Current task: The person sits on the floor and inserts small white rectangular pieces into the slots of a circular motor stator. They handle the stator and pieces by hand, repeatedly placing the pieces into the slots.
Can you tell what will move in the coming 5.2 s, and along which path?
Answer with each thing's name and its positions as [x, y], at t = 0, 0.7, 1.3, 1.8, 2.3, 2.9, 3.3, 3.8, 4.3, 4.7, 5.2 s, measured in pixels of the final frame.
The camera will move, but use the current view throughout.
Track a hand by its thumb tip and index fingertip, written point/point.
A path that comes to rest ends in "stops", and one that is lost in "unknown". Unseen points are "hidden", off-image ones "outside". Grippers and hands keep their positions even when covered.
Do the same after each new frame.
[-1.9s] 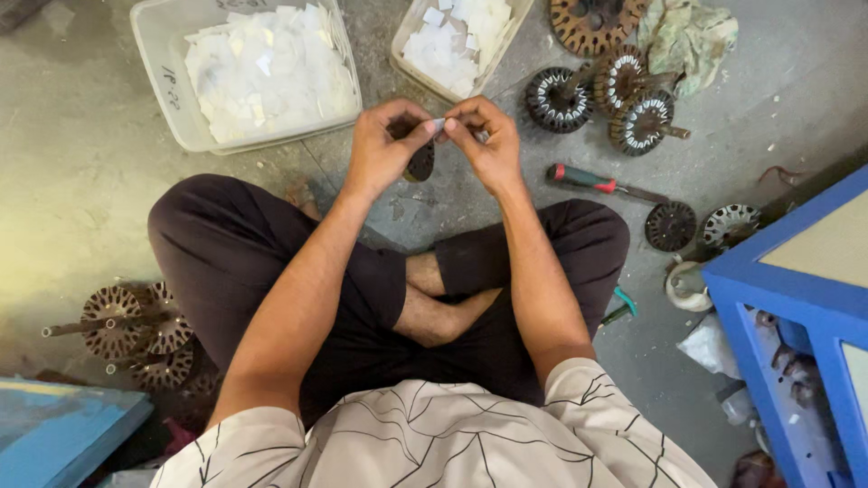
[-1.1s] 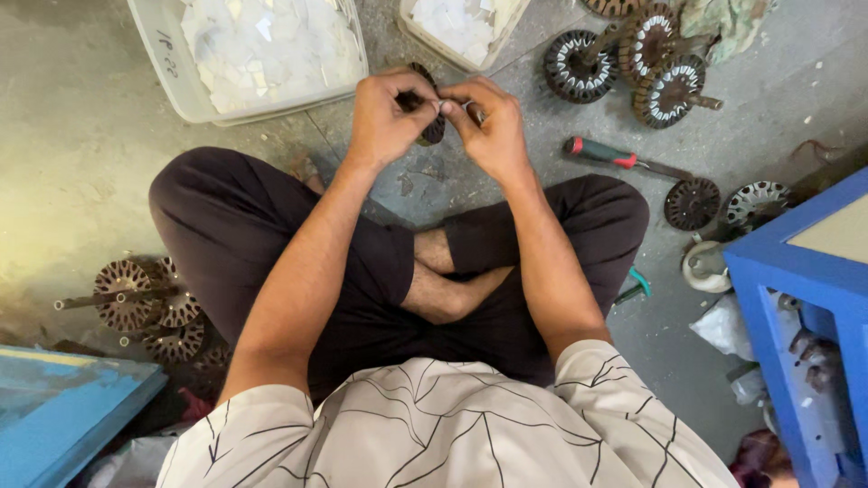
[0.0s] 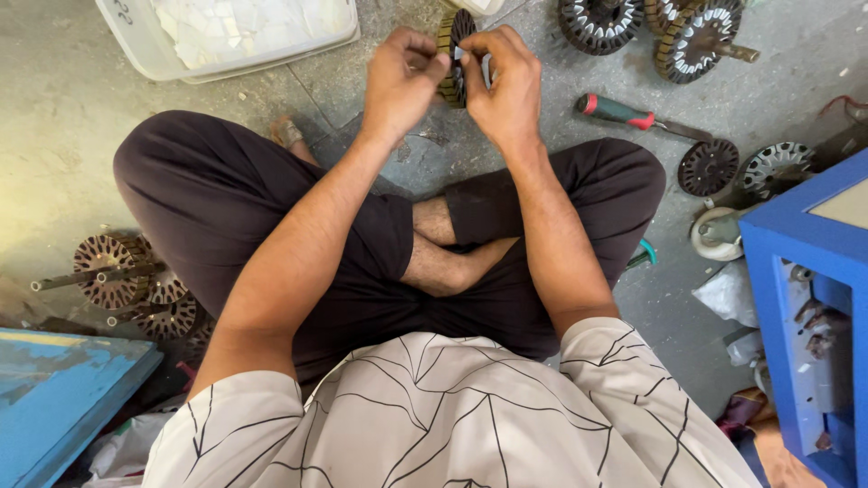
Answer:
bunch of small white pieces: hidden hidden hidden hidden hidden hidden [496, 71] [495, 70] [502, 73] [506, 61] [512, 46]
left hand: [444, 57]/[434, 50] [443, 49]/[439, 30] [431, 49]/[439, 29] [432, 56]/[435, 32] [433, 51]/[435, 33] [430, 51]/[433, 25] [488, 62]/[489, 49] [487, 63]/[475, 53] [477, 38]/[468, 30] [464, 30]/outside [467, 23]/[465, 18]
right hand: [469, 56]/[467, 46] [467, 58]/[464, 38] [471, 57]/[470, 38] [462, 56]/[462, 47] [462, 58]/[460, 49] [462, 36]/[461, 35] outside/[464, 3] outside/[484, 32] [491, 26]/[485, 23] [485, 26]/[482, 31] [484, 23]/[487, 20]

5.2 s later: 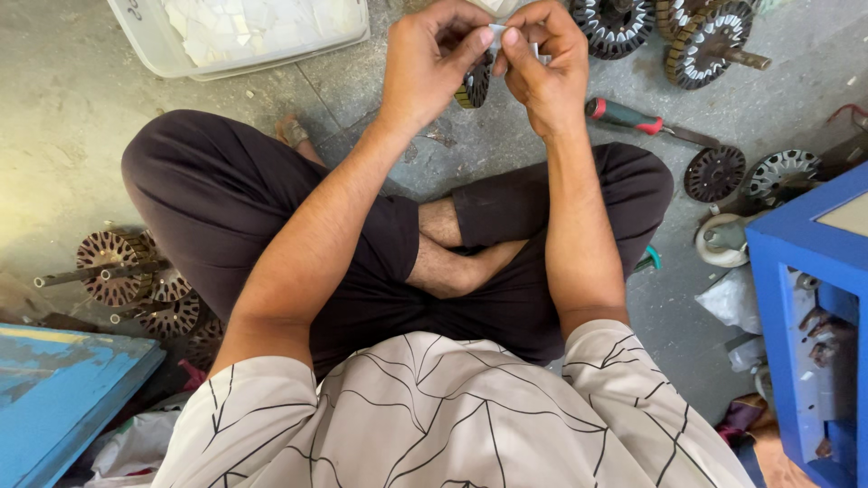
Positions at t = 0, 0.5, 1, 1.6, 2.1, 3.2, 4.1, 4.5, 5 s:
round slotted motor stator: [473, 75] [473, 75] [473, 75] [473, 75] [473, 75] [464, 54] [467, 56] [467, 55] [470, 67]
bunch of small white pieces: [537, 56] [537, 86] hidden hidden hidden hidden hidden hidden [518, 64]
small white rectangular piece: [496, 34] [491, 29] [491, 26] [488, 36] [472, 45] [471, 42] hidden hidden hidden
left hand: [493, 32]/[491, 26] [488, 24]/[484, 26] [482, 21]/[480, 19] [483, 33]/[480, 32] [460, 53]/[462, 47] [459, 32]/[448, 22] [442, 45]/[446, 24] [439, 33]/[451, 11] [490, 29]/[484, 17]
right hand: [510, 31]/[512, 28] outside/[553, 69] [512, 24]/[508, 23] [496, 35]/[505, 29] [479, 46]/[481, 27] [475, 53]/[475, 26] [477, 50]/[473, 39] [476, 36]/[474, 27] [530, 2]/[494, 6]

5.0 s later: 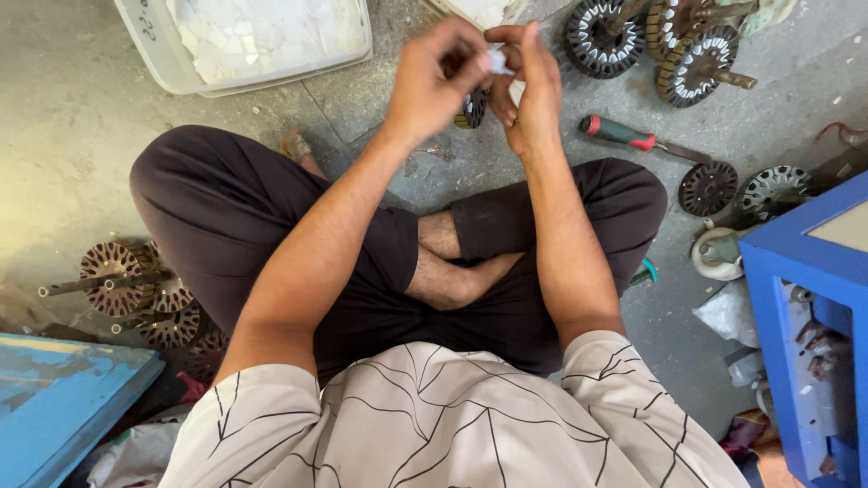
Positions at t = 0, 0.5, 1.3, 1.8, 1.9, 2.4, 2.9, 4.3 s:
round slotted motor stator: [469, 98] [469, 98] [469, 98] [469, 84] [469, 81] [469, 77] [471, 75] [476, 79]
small white rectangular piece: [496, 61] [486, 49] [478, 62] [486, 55] [481, 57] [478, 62] [474, 67] hidden
left hand: [488, 60]/[483, 49] [482, 53]/[475, 50] [475, 63]/[466, 63] [471, 62]/[457, 56] [469, 62]/[457, 57] [456, 57]/[451, 52] [445, 59]/[453, 48] [496, 86]/[496, 73]
right hand: [526, 35]/[493, 38] [492, 52]/[498, 48] [482, 64]/[481, 49] [492, 62]/[494, 45] [488, 65]/[490, 51] [480, 75]/[477, 62] [481, 68]/[485, 58] [537, 24]/[482, 30]

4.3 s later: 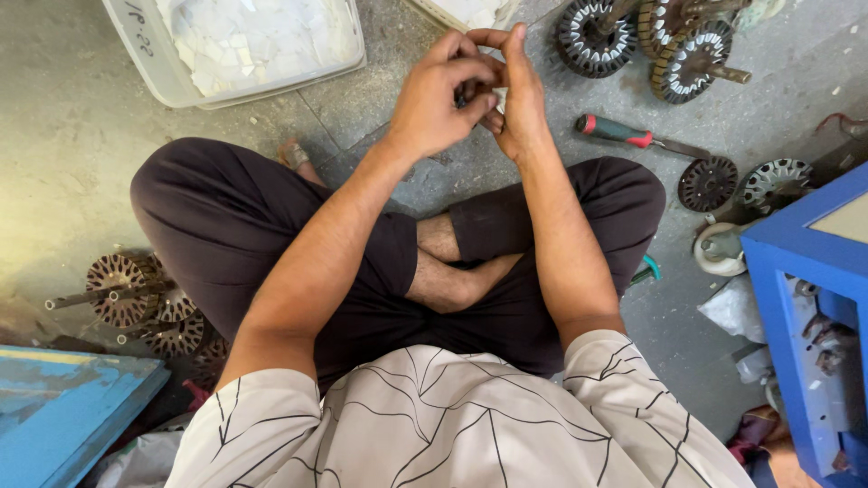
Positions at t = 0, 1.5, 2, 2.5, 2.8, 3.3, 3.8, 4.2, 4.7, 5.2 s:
bunch of small white pieces: [499, 100] [521, 79] [521, 79] hidden hidden hidden hidden hidden hidden [499, 96]
small white rectangular piece: hidden [479, 51] [481, 60] [486, 55] [472, 63] [470, 69] [468, 76] hidden hidden hidden
left hand: [488, 96]/[488, 82] [473, 55]/[468, 48] [473, 62]/[472, 62] [465, 61]/[452, 38] [461, 61]/[453, 63] [447, 63]/[446, 56] [452, 74]/[450, 58] [457, 76]/[449, 59] [440, 74]/[444, 43] [489, 92]/[484, 86]
right hand: [526, 34]/[473, 40] [488, 54]/[491, 48] [484, 57]/[494, 58] [489, 66]/[493, 46] [480, 69]/[481, 54] [475, 81]/[470, 70] [476, 78]/[477, 68] [474, 79]/[473, 69] [476, 75]/[473, 67] [521, 27]/[472, 41]

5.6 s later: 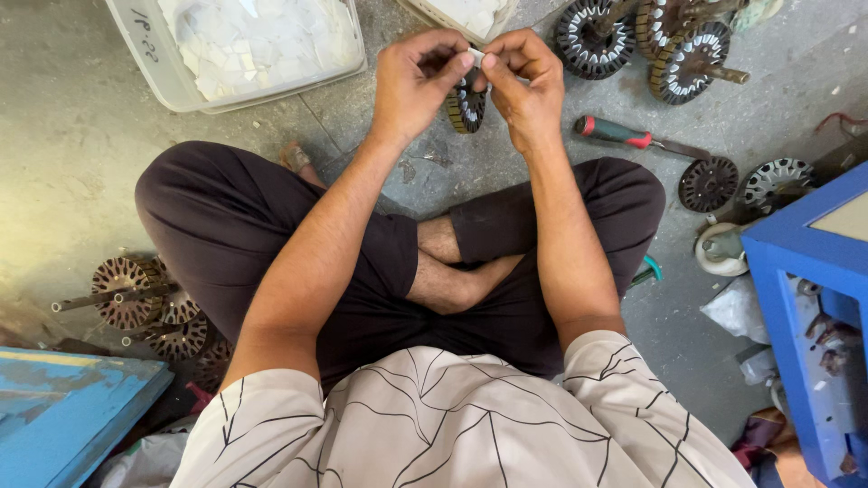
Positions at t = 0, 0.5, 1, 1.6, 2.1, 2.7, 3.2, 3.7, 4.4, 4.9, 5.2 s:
round slotted motor stator: [465, 96] [465, 96] [465, 96] [459, 80] [463, 80] [464, 82] [465, 81] [464, 98] stops
small white rectangular piece: [476, 56] [474, 72] [486, 52] [463, 69] [467, 72] hidden hidden hidden hidden hidden hidden
left hand: [470, 57]/[465, 52] [464, 73]/[463, 72] [462, 64]/[448, 39] [445, 63]/[447, 62] [447, 63]/[447, 57] [444, 78]/[450, 60] [439, 60]/[446, 37] [489, 95]/[485, 86] [500, 100]/[494, 88] [456, 50]/[456, 37] [460, 58]/[469, 53]
right hand: [487, 59]/[490, 53] [477, 68]/[485, 70] [488, 61]/[489, 41] [474, 72]/[471, 62] [473, 86]/[479, 52] [472, 78]/[472, 67] [476, 55]/[475, 53] [522, 27]/[472, 49] [528, 26]/[486, 60] [468, 77]/[471, 67] [467, 82]/[475, 70]

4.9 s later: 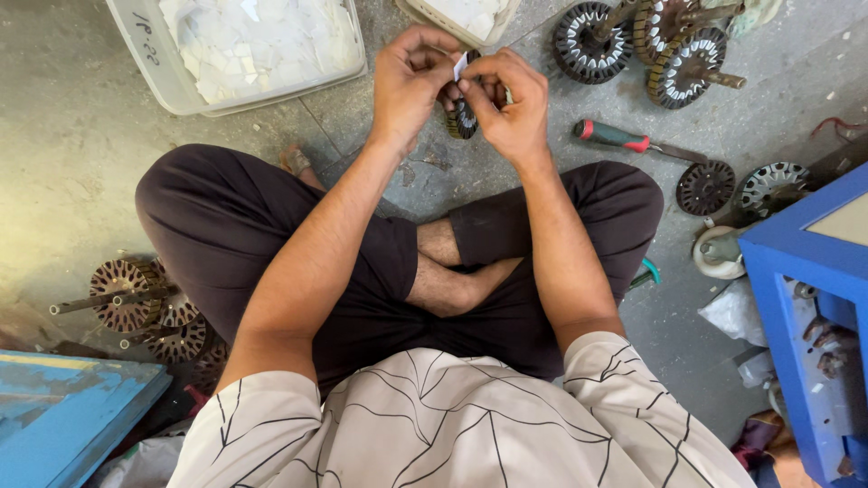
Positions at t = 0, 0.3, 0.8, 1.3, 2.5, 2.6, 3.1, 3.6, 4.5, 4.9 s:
round slotted motor stator: [462, 106] [462, 106] [462, 106] [462, 106] [461, 82] [460, 83] [463, 83] [463, 82] [466, 88] [484, 93]
small white rectangular piece: [460, 66] [465, 77] [481, 67] [476, 63] [470, 69] [465, 71] [465, 73] [464, 75] hidden hidden
left hand: [454, 59]/[454, 46] [458, 67]/[467, 62] [472, 61]/[472, 61] [471, 60]/[465, 61] [448, 65]/[449, 68] [443, 63]/[447, 66] [446, 66]/[444, 57] [436, 74]/[446, 55] [443, 84]/[451, 66] [469, 94]/[482, 72]
right hand: [466, 85]/[469, 76] [465, 90]/[473, 78] [472, 73]/[487, 63] [483, 65]/[491, 61] [477, 75]/[478, 61] [473, 76]/[473, 62] [472, 80]/[466, 67] [476, 79]/[478, 70] [474, 88]/[473, 78] [499, 97]/[503, 91]

